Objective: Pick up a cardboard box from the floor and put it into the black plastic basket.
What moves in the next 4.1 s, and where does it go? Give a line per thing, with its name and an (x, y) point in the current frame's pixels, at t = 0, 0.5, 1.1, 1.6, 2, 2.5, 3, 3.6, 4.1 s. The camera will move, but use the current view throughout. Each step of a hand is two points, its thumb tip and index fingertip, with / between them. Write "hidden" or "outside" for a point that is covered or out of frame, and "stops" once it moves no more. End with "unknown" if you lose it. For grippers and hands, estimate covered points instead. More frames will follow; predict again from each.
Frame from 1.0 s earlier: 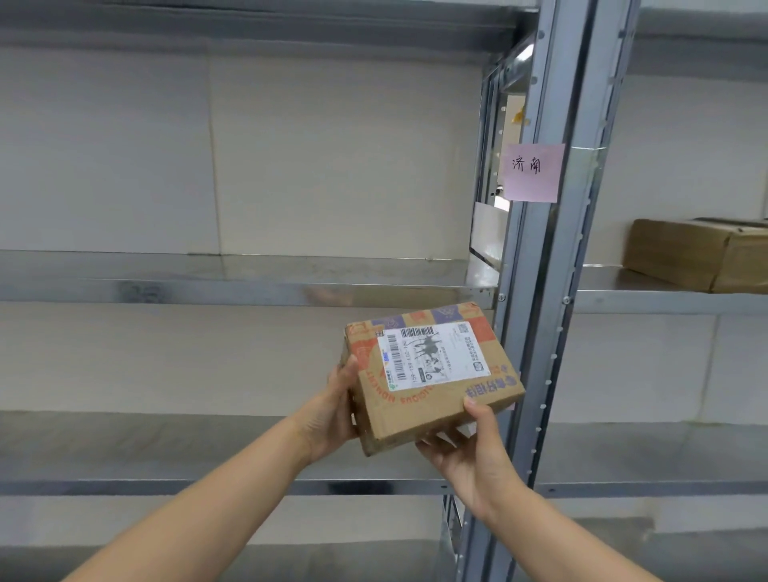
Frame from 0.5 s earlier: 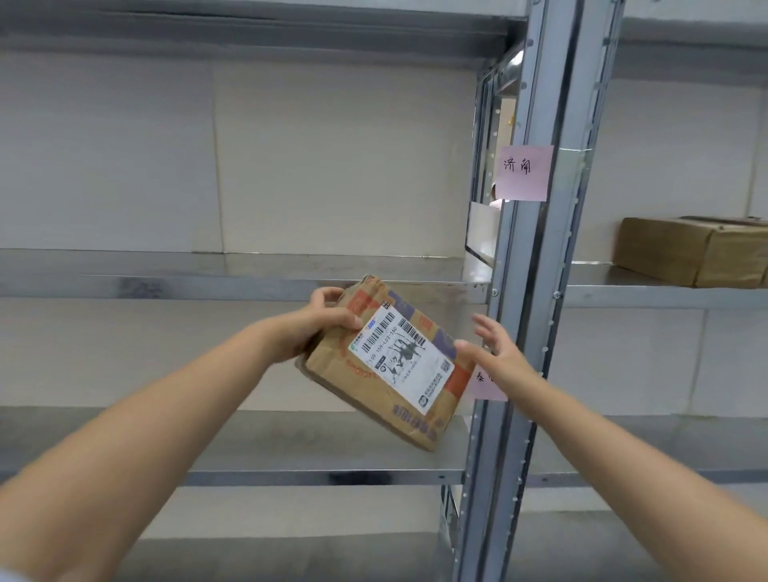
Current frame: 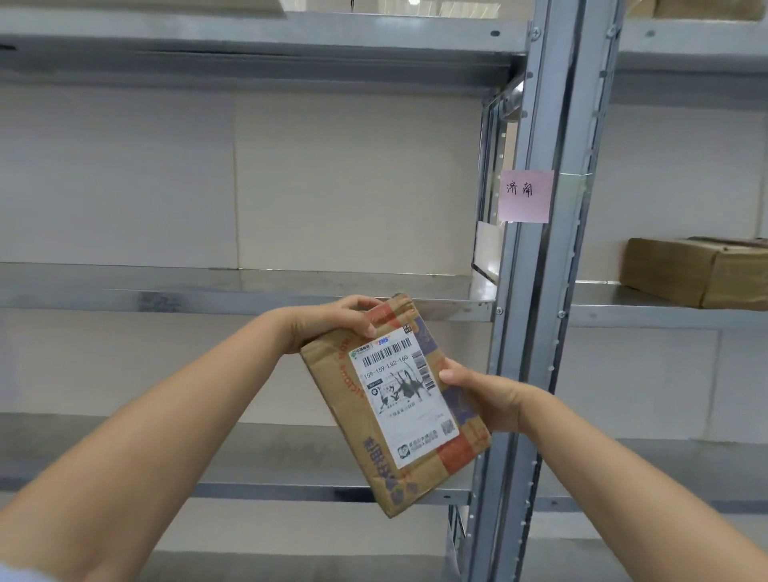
cardboard box with red and purple tape and white label: (396, 402) (378, 362) (99, 439) outside outside outside outside outside outside
left hand: (375, 339)/(386, 314) (321, 346)/(366, 361) (11, 428)/(58, 431) outside outside outside outside outside outside
right hand: (432, 380)/(405, 367) (420, 349)/(389, 365) (169, 404)/(145, 411) outside outside outside outside outside outside

